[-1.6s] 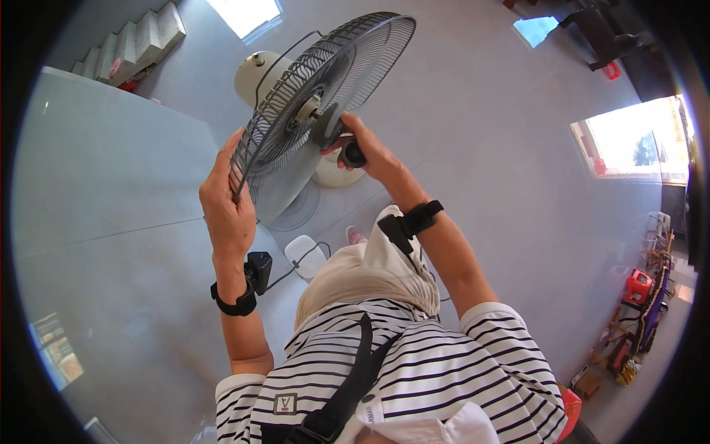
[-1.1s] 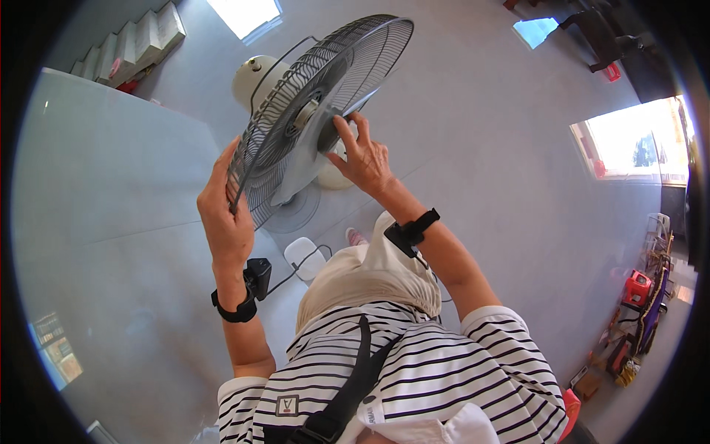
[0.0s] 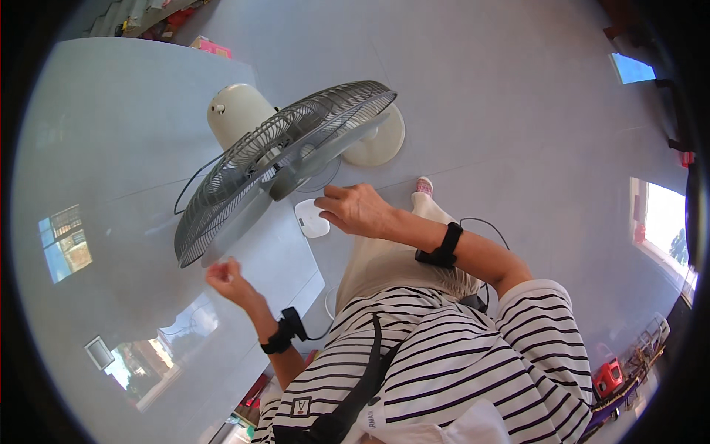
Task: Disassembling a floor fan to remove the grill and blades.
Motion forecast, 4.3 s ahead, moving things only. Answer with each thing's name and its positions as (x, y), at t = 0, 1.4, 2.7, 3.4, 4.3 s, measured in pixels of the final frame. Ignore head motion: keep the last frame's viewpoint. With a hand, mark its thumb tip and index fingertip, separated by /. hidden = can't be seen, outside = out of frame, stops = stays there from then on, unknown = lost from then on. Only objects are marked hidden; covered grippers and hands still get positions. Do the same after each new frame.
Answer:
translucent gray fan blades: (285, 182) (287, 188) (295, 195) (293, 188) (295, 182)
left hand: (228, 260)/(216, 262) (296, 196)/(274, 183) (306, 198)/(282, 181) (307, 192)/(285, 180) (302, 185)/(283, 173)
right hand: (327, 215)/(325, 207) (311, 191)/(290, 164) (313, 185)/(296, 157) (316, 188)/(298, 160) (315, 183)/(305, 154)

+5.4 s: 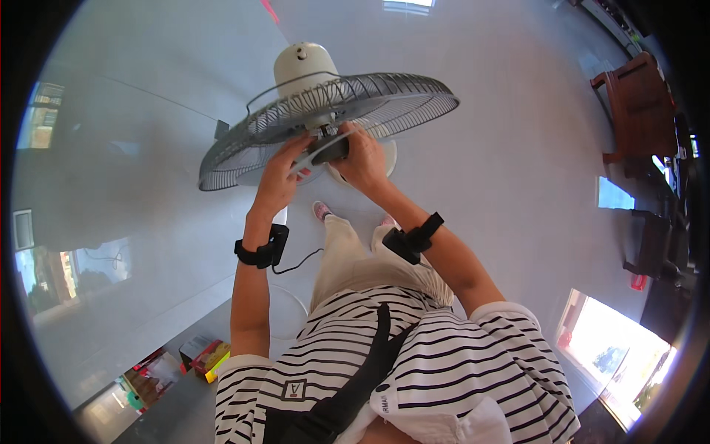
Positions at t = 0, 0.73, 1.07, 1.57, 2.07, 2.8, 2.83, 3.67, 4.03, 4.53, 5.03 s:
dark round blade cap: hidden hidden hidden hidden (412, 195) (316, 292) (314, 303) outside outside outside outside
translucent gray fan blades: (328, 149) (344, 151) (347, 161) (345, 161) (327, 149) stops
left hand: (301, 164)/(308, 144) (331, 146)/(324, 150) (328, 148)/(324, 144) (320, 157)/(318, 148) (273, 188)/(273, 177) (331, 304)/(300, 282) (329, 310)/(298, 292) outside outside outside outside
right hand: (328, 156)/(340, 136) (335, 160)/(345, 145) (338, 155)/(348, 147) (343, 160)/(344, 136) (421, 164)/(404, 176) (297, 268)/(288, 264) (293, 278)/(285, 274) (296, 408)/(290, 400) (298, 420)/(294, 414) (298, 436)/(291, 434) (332, 442)/(326, 439)

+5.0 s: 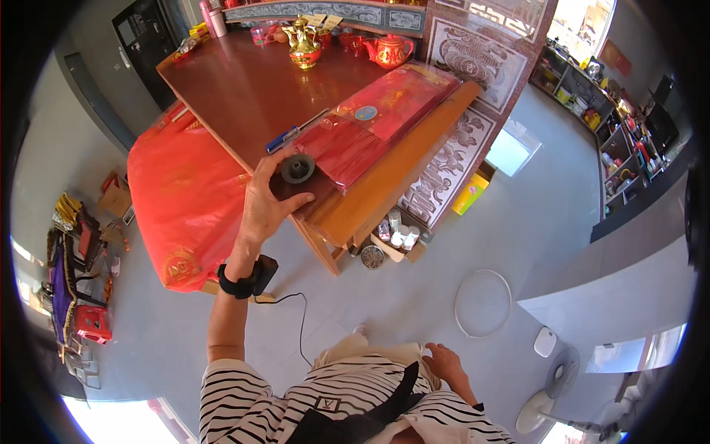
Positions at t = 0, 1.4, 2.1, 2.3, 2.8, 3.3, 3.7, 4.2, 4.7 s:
left hand: (310, 199)/(297, 154) (434, 325)/(432, 326) (501, 342)/(499, 340) (513, 348)/(511, 345) (513, 358)/(513, 354) unknown
right hand: (424, 358)/(428, 347) (447, 439)/(452, 436) outside outside outside outside (471, 434)/(469, 434) (512, 432)/(509, 429) (536, 434)/(535, 432)

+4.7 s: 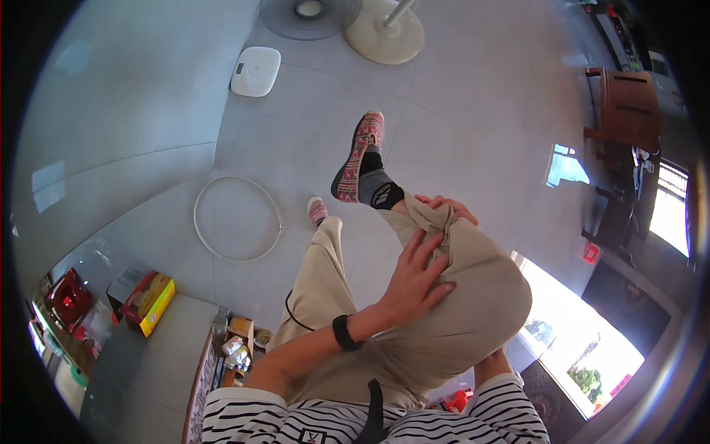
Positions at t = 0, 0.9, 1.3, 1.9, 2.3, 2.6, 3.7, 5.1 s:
left hand: (446, 283)/(446, 253) (401, 259)/(399, 249) (396, 247)/(387, 233) (398, 274)/(397, 274) (401, 278)/(399, 277) (401, 278)/(400, 276) (389, 236)/(386, 232) outside
right hand: (451, 221)/(445, 213) (424, 237)/(418, 237) (403, 230)/(406, 228) (404, 250)/(407, 253) (393, 228)/(392, 226) (395, 217)/(394, 218) (417, 201)/(422, 195) outside

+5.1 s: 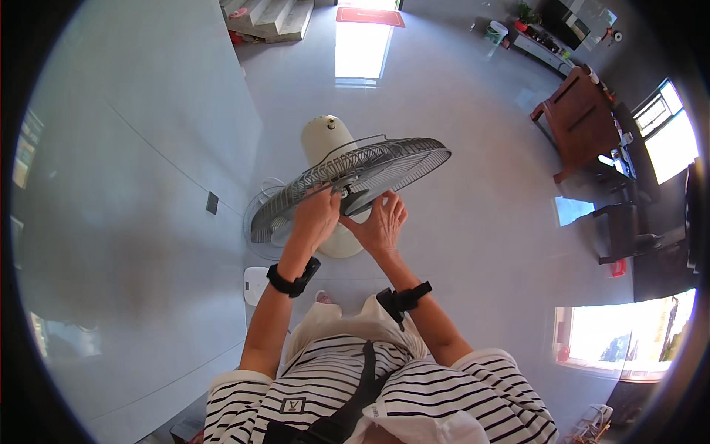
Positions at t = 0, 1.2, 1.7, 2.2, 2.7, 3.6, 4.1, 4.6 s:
translucent gray fan blades: (356, 201) (342, 207) (340, 207) (344, 207) (389, 244) (462, 266) (456, 280) (455, 282)
pedestal fan with rear wire grille: (343, 176) (329, 175) (334, 175) (334, 174) (330, 162) (337, 170) stops
left hand: (337, 193)/(331, 186) (330, 198)/(330, 200) (339, 184)/(323, 197) (341, 184)/(335, 188) (334, 166)/(338, 179) (329, 190)/(341, 193) (318, 187)/(330, 189) (318, 175)/(328, 181)
right hand: (342, 222)/(378, 193) (330, 223)/(356, 199) (331, 223)/(359, 196) (337, 223)/(363, 197) (378, 256)/(401, 227) (455, 267)/(470, 258) (449, 284)/(467, 272) (447, 287)/(466, 274)

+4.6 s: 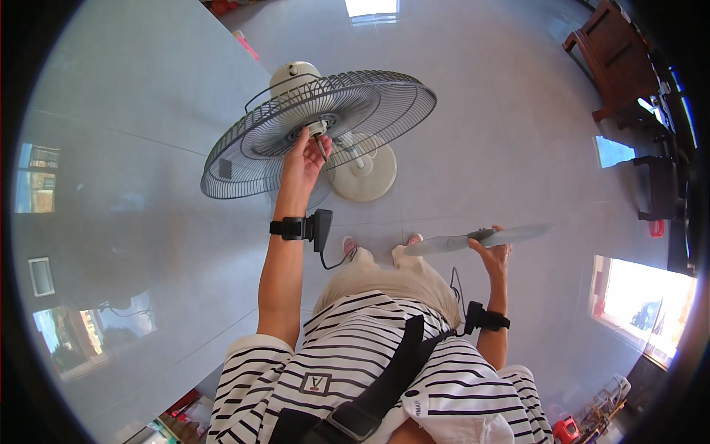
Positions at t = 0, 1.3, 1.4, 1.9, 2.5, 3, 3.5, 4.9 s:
translucent gray fan blades: (481, 236) (324, 296) (321, 298) (311, 294) (309, 297) (309, 297) (309, 297) hidden
left hand: (302, 130)/(318, 134) (313, 319)/(315, 315) (310, 322)/(312, 318) (313, 317)/(312, 314) (326, 327)/(326, 328) (316, 337)/(320, 333) (276, 306)/(278, 302) (227, 169)/(236, 137)
right hand: (470, 244)/(494, 228) (388, 280)/(395, 269) (392, 286)/(399, 276) (411, 330)/(414, 325) (419, 327)/(422, 323) (404, 306)/(406, 299) (404, 264)/(407, 254) (314, 137)/(342, 136)

